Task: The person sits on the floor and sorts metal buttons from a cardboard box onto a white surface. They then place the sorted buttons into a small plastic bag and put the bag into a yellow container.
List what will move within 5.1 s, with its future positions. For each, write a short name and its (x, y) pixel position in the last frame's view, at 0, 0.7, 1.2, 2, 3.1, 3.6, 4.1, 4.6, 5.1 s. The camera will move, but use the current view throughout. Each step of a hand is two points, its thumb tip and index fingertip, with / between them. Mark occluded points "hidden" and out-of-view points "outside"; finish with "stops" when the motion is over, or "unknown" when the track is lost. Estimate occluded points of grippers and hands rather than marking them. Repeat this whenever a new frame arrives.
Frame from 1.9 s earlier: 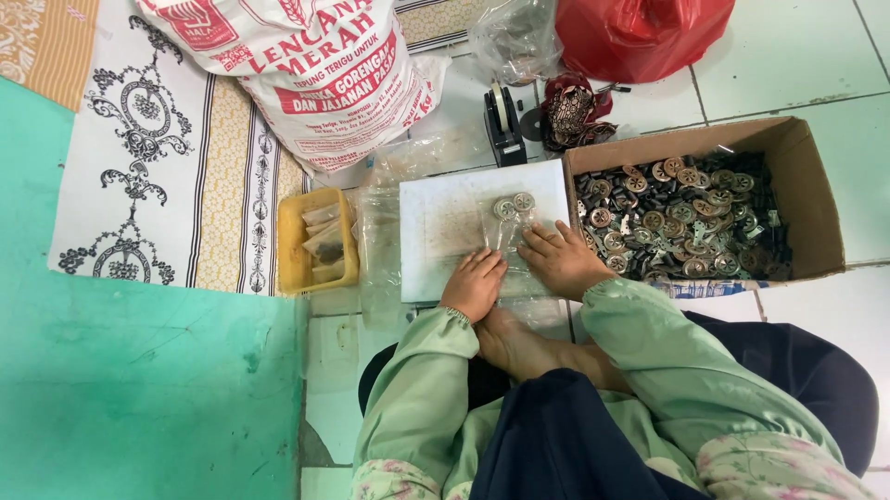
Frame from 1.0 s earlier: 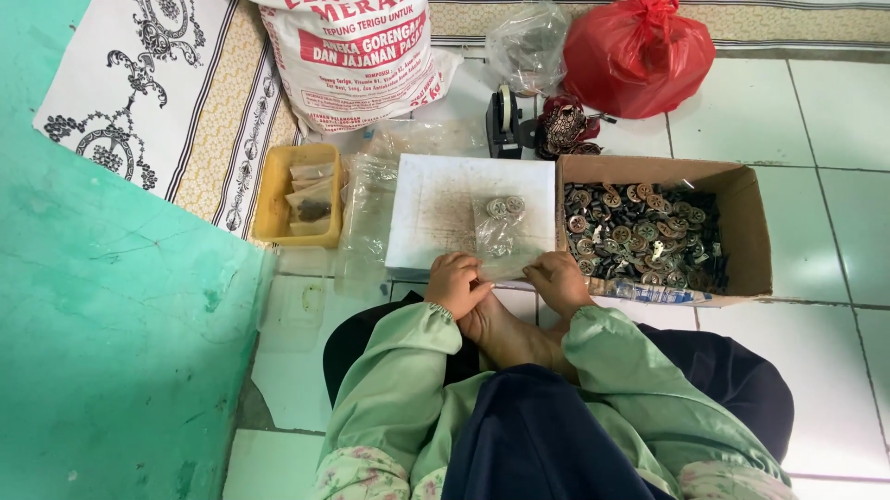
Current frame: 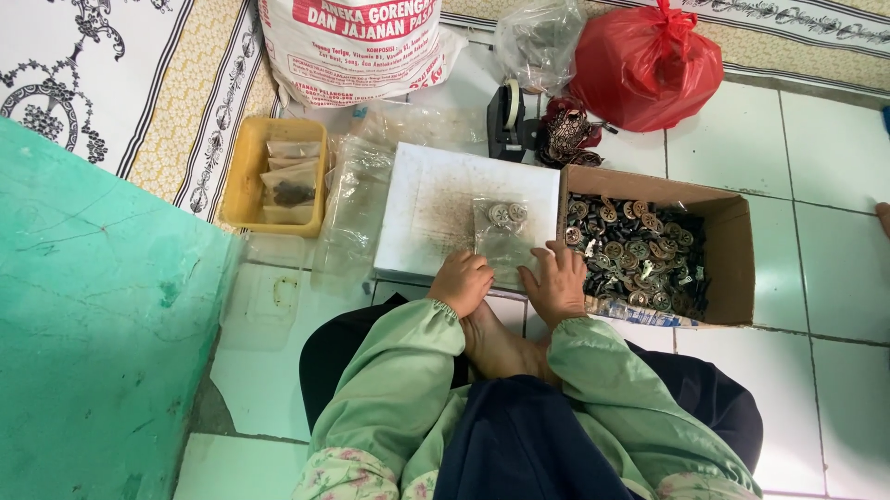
small clear plastic bag of metal buttons: (502, 231) (496, 241) (496, 237) (496, 235) (489, 248) (485, 248) (486, 248) (488, 249) (500, 235)
left hand: (493, 277)/(487, 276) (487, 290)/(480, 285) (481, 258)/(478, 254) (493, 266)/(487, 268) (505, 299)/(500, 263) (495, 302)/(496, 269) (488, 305)/(496, 265) (483, 294)/(493, 272) (486, 254)/(488, 251)
right hand: (521, 270)/(537, 252) (513, 287)/(511, 282) (512, 262)/(515, 259) (509, 279)/(507, 264) (510, 255)/(515, 253) (487, 290)/(493, 253) (482, 302)/(496, 252) (492, 289)/(498, 254) (537, 182)/(536, 177)

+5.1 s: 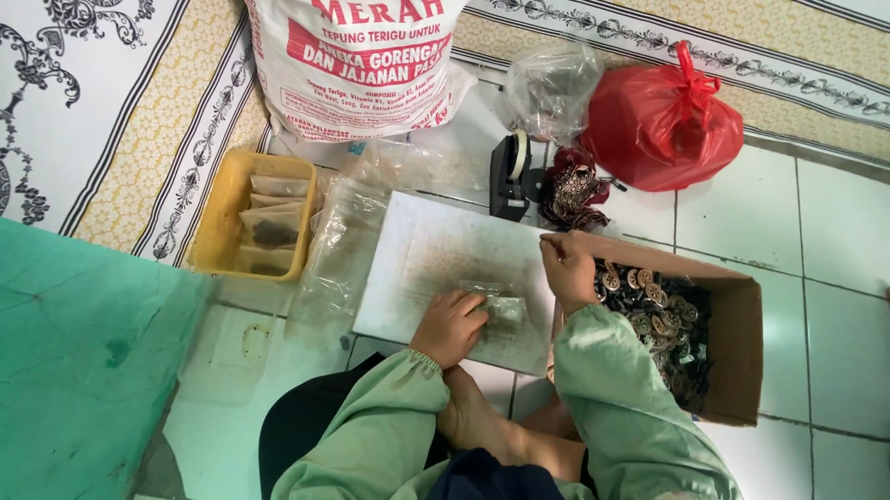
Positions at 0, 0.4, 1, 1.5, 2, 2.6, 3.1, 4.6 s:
small clear plastic bag of metal buttons: (496, 304) (487, 284) (484, 284) (485, 288) (480, 282) (483, 296) (492, 305) (495, 296)
piece of clear tape: hidden hidden hidden (527, 206) (523, 238) (518, 288) (507, 294) hidden
left hand: (480, 324)/(482, 320) (482, 312)/(487, 304) (484, 312)/(487, 305) (484, 314)/(486, 307) (484, 312)/(488, 306) (487, 313)/(488, 311) (487, 309)/(493, 298) (493, 321)/(493, 298)
right hand: (541, 245)/(541, 239) (527, 197)/(532, 197) (530, 192)/(530, 196) (523, 215)/(538, 205) (527, 218)/(538, 214) (537, 282)/(543, 273) (519, 291)/(523, 285) (509, 318)/(508, 291)

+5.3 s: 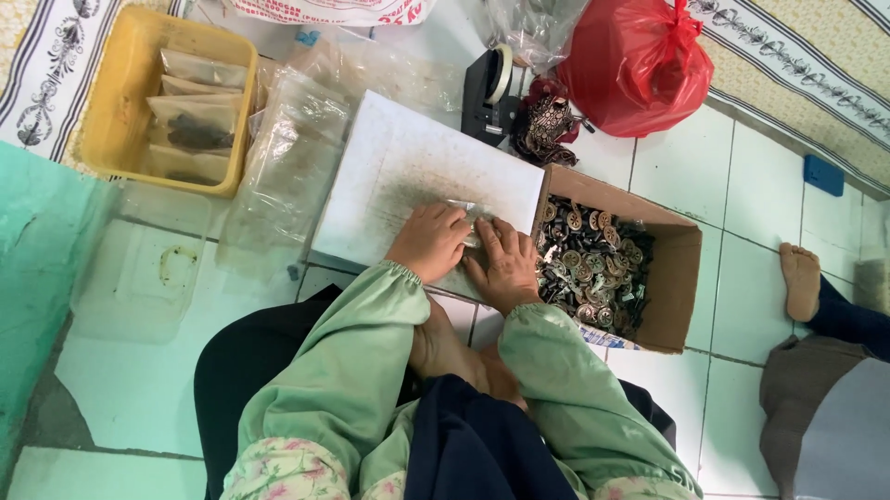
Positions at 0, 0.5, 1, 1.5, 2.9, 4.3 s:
small clear plastic bag of metal buttons: (471, 226) (470, 267) (442, 284) (379, 220) (191, 145) (191, 145)
left hand: (461, 244)/(461, 232) (450, 255)/(449, 257) (419, 256)/(423, 270) (353, 222)/(342, 210) (203, 152)/(209, 140) (488, 389)/(444, 367)
right hand: (465, 262)/(479, 221) (463, 274)/(467, 263) (479, 263)/(467, 270) (425, 199)/(413, 208) (292, 187)/(292, 175) (459, 377)/(461, 368)

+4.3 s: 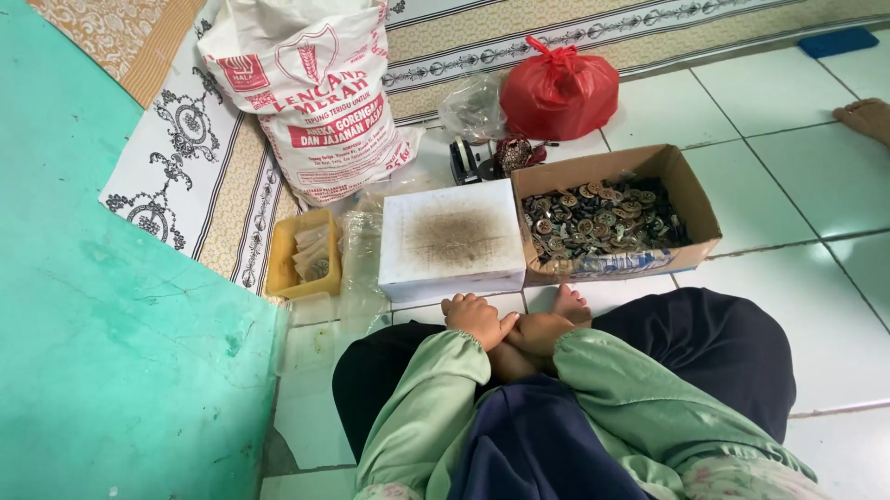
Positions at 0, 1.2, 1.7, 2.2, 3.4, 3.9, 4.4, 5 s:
left hand: (515, 314)/(488, 323) (506, 335)/(490, 346) (545, 306)/(546, 287) (547, 317)/(546, 306) (563, 260)/(560, 257) (600, 264)/(594, 268) (579, 254)/(567, 241) (587, 254)/(588, 250)
right hand: (504, 327)/(518, 332) (525, 330)/(535, 320) (568, 279)/(571, 263) (571, 279)/(573, 277) (608, 239)/(602, 242) (612, 247)/(604, 255) (632, 240)/(625, 231) (615, 237)/(605, 236)

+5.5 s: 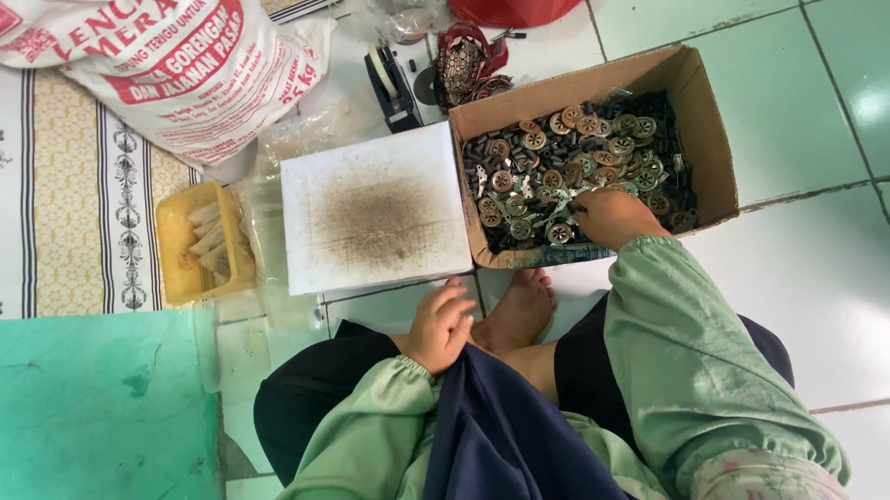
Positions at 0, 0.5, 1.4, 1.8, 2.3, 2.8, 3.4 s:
left hand: (469, 315)/(475, 302) (427, 311)/(429, 307) (436, 314)/(440, 328) (460, 342)/(449, 347) (431, 366)/(430, 368) (504, 297)/(503, 292) (539, 232)/(533, 218)
right hand: (581, 210)/(576, 204) (492, 303)/(499, 293) (478, 334)/(509, 323) (464, 340)/(513, 323) (491, 345)/(520, 339) (590, 210)/(585, 204) (573, 192)/(581, 187)

